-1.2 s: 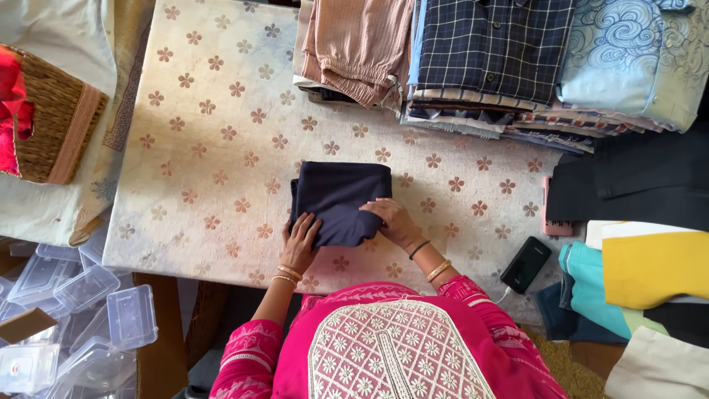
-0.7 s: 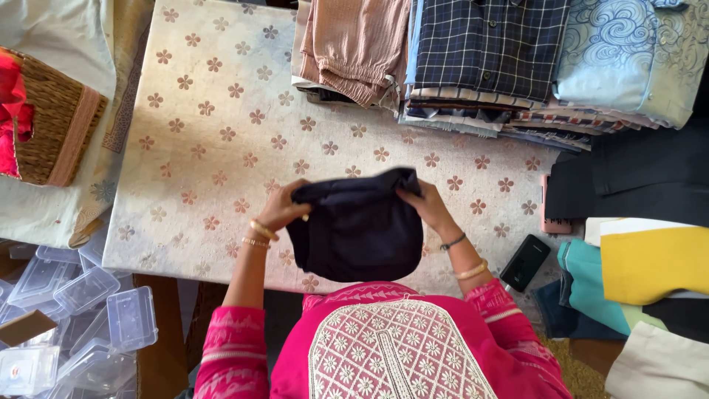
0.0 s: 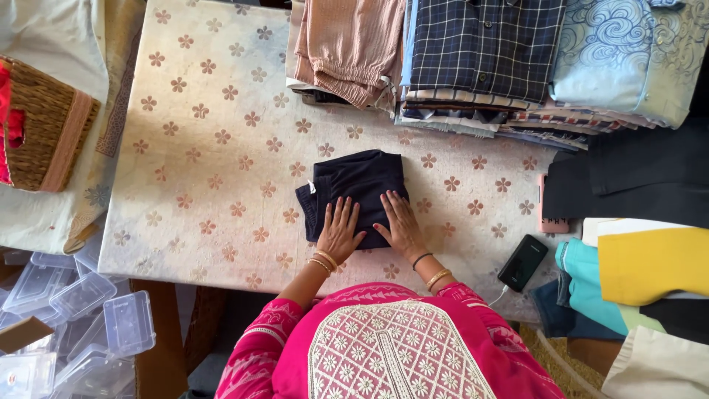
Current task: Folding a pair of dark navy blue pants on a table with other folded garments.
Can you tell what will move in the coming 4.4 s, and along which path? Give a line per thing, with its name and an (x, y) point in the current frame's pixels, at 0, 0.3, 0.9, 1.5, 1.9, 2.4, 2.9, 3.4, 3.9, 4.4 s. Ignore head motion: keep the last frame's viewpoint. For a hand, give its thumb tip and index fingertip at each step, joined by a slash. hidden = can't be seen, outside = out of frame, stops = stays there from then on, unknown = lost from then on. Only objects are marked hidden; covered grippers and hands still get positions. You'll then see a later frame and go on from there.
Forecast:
dark navy blue pants: (357, 197) (358, 199) (357, 199) (359, 201) (363, 202) (383, 190) (366, 192) (344, 27) (354, 34) (359, 27)
left hand: (365, 231)/(355, 202) (339, 220)/(315, 195) (333, 216)/(307, 205) (330, 211)/(298, 196) (330, 191)/(303, 168) (355, 192)/(345, 172) (346, 199)/(336, 181) (316, 55)/(300, 35) (326, 57)/(314, 28) (399, 88)/(402, 54)
right hand: (372, 224)/(382, 193) (391, 215)/(402, 190) (391, 206)/(401, 192) (388, 225)/(412, 190) (393, 231)/(404, 204) (409, 211)/(424, 202) (389, 196)/(403, 174) (385, 25)/outside (391, 103)/(385, 92) (400, 207)/(397, 199)

